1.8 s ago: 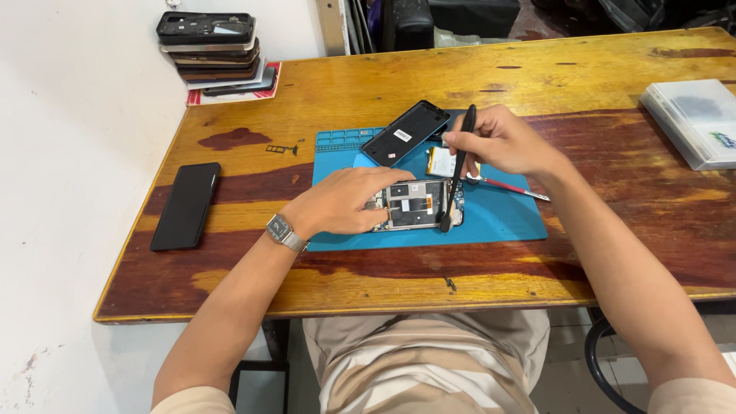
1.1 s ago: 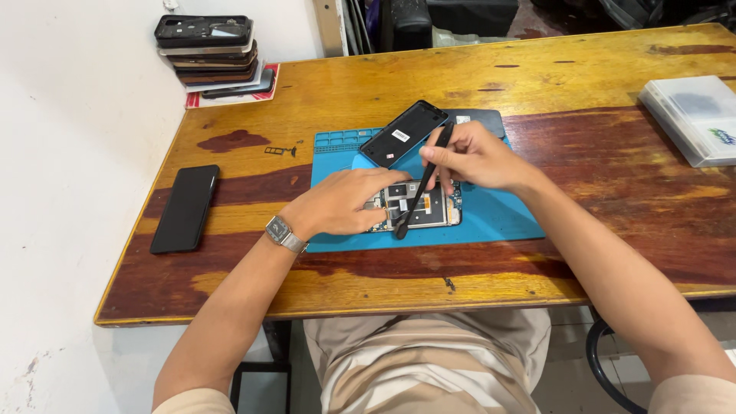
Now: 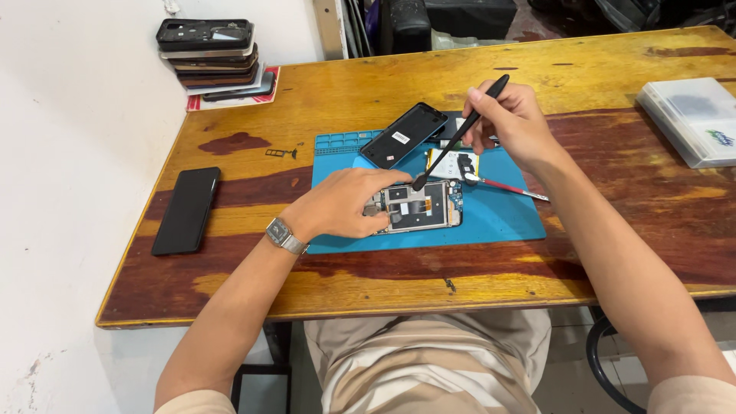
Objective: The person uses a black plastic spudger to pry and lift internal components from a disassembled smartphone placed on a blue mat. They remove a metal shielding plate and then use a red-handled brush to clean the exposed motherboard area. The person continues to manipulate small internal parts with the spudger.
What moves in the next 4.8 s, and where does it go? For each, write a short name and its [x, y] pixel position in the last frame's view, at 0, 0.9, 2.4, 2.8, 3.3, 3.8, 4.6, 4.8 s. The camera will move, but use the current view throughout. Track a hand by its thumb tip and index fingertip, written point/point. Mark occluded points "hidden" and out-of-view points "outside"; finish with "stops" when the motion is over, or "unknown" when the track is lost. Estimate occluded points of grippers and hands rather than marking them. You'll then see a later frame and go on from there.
black long-handled brush tool: [461, 132] [436, 150] [446, 154] [444, 155] [450, 153] [453, 147] stops
left hand: [382, 220]/[406, 179] [371, 213]/[404, 162] [394, 217]/[410, 182] stops
right hand: [474, 92]/[470, 118] [445, 120]/[445, 137] [446, 128]/[447, 143] [447, 129]/[444, 141] [450, 121]/[451, 137] [457, 113]/[456, 132] [458, 117]/[459, 135] [458, 120]/[459, 136]

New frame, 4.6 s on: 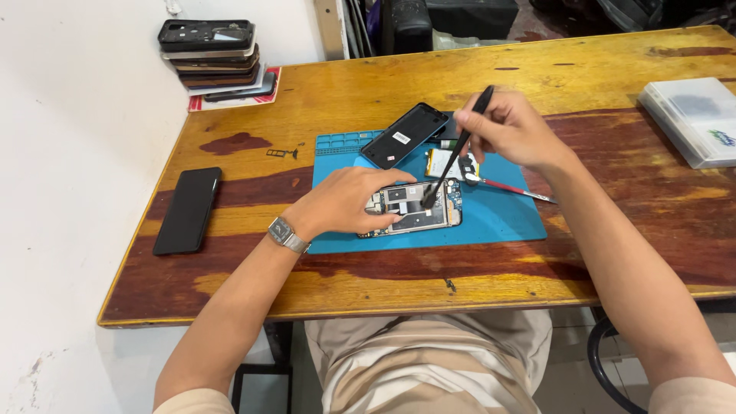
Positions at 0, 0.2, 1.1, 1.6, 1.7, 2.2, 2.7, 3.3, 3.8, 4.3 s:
black long-handled brush tool: [459, 146] [457, 148] [457, 157] [457, 150] [456, 157] [457, 157] [462, 141] [471, 136] [459, 158] [462, 137]
left hand: [393, 221]/[412, 180] [392, 221]/[410, 181] [394, 222]/[411, 181] [391, 222]/[409, 181] [392, 222]/[409, 181] [392, 223]/[409, 182] [390, 224]/[407, 182] [394, 217]/[415, 178] [394, 222]/[414, 177] [397, 235]/[415, 177]
right hand: [458, 116]/[459, 134] [458, 119]/[459, 136] [458, 127]/[461, 143] [454, 118]/[456, 138] [451, 126]/[453, 143] [455, 129]/[457, 144] [461, 108]/[466, 128] [468, 97]/[471, 120] [445, 128]/[452, 146] [461, 102]/[465, 125]

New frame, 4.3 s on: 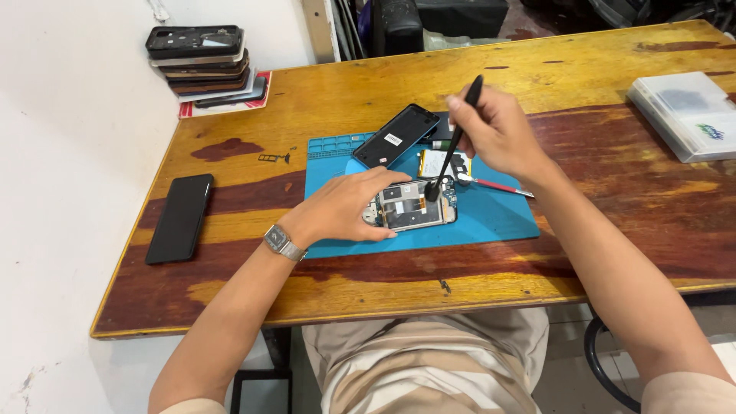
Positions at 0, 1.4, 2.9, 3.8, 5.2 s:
black long-handled brush tool: [455, 138] [454, 139] [453, 152] [430, 148] [460, 141]
right hand: [453, 103]/[458, 126] [457, 106]/[456, 125] [445, 124]/[449, 142] [440, 122]/[436, 132] [458, 105]/[462, 126]

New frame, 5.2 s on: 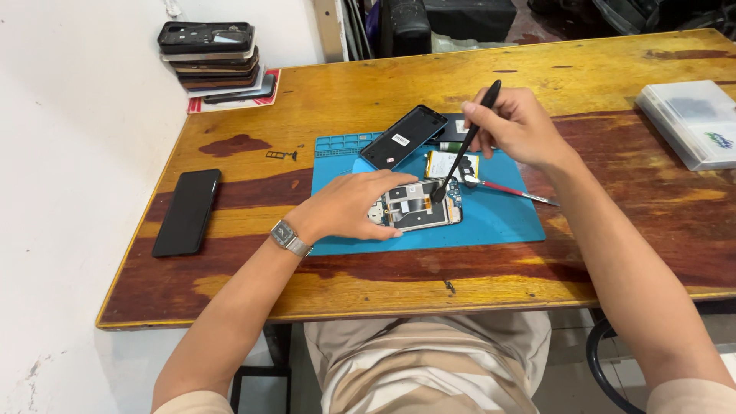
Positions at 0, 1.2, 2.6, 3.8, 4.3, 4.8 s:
black long-handled brush tool: [467, 141] [463, 156] [426, 174] [435, 168] [425, 174] [453, 160]
right hand: [466, 105]/[469, 127] [466, 125]/[465, 143] [431, 144]/[430, 160] [435, 137]/[437, 151] [427, 141]/[428, 156] [444, 127]/[449, 144]

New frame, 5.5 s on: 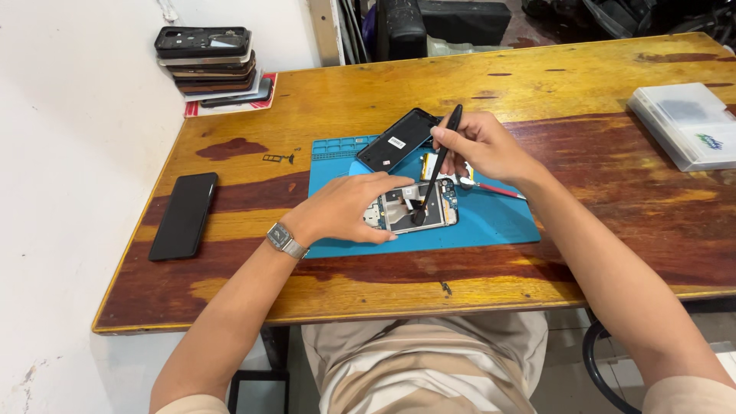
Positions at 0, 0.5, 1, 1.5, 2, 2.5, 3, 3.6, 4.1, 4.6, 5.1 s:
black long-handled brush tool: [438, 164] [455, 143] [442, 163] [445, 145] [427, 154] [435, 152] [466, 132] [445, 141] [479, 125] [466, 146] [481, 133]
left hand: [390, 241]/[410, 183] [391, 241]/[411, 203] [392, 240]/[400, 217] [392, 239]/[405, 190] [390, 240]/[403, 170] [392, 239]/[405, 169] [393, 241]/[411, 167] [397, 240]/[412, 166] [393, 239]/[412, 176] stops
right hand: [439, 133]/[440, 151] [461, 106]/[462, 128] [441, 132]/[443, 149] [451, 113]/[451, 131] [439, 133]/[434, 141] [446, 137]/[440, 143] [472, 95]/[469, 115] [456, 111]/[454, 129] [484, 89]/[485, 112] [461, 114]/[465, 130] [485, 96]/[486, 118]

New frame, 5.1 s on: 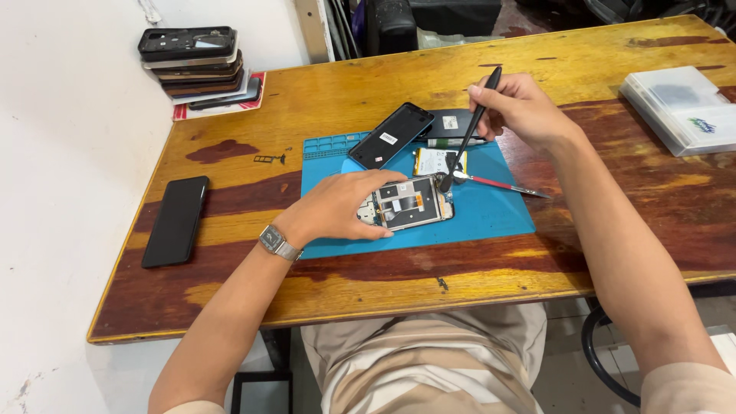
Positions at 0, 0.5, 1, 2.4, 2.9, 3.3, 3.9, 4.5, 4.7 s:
black long-handled brush tool: [471, 128] [465, 147] [465, 144] [482, 163] stops
right hand: [474, 90]/[476, 113] [460, 115]/[464, 133] [460, 110]/[461, 129] [443, 178]/[447, 181] [449, 187]/[447, 181] stops

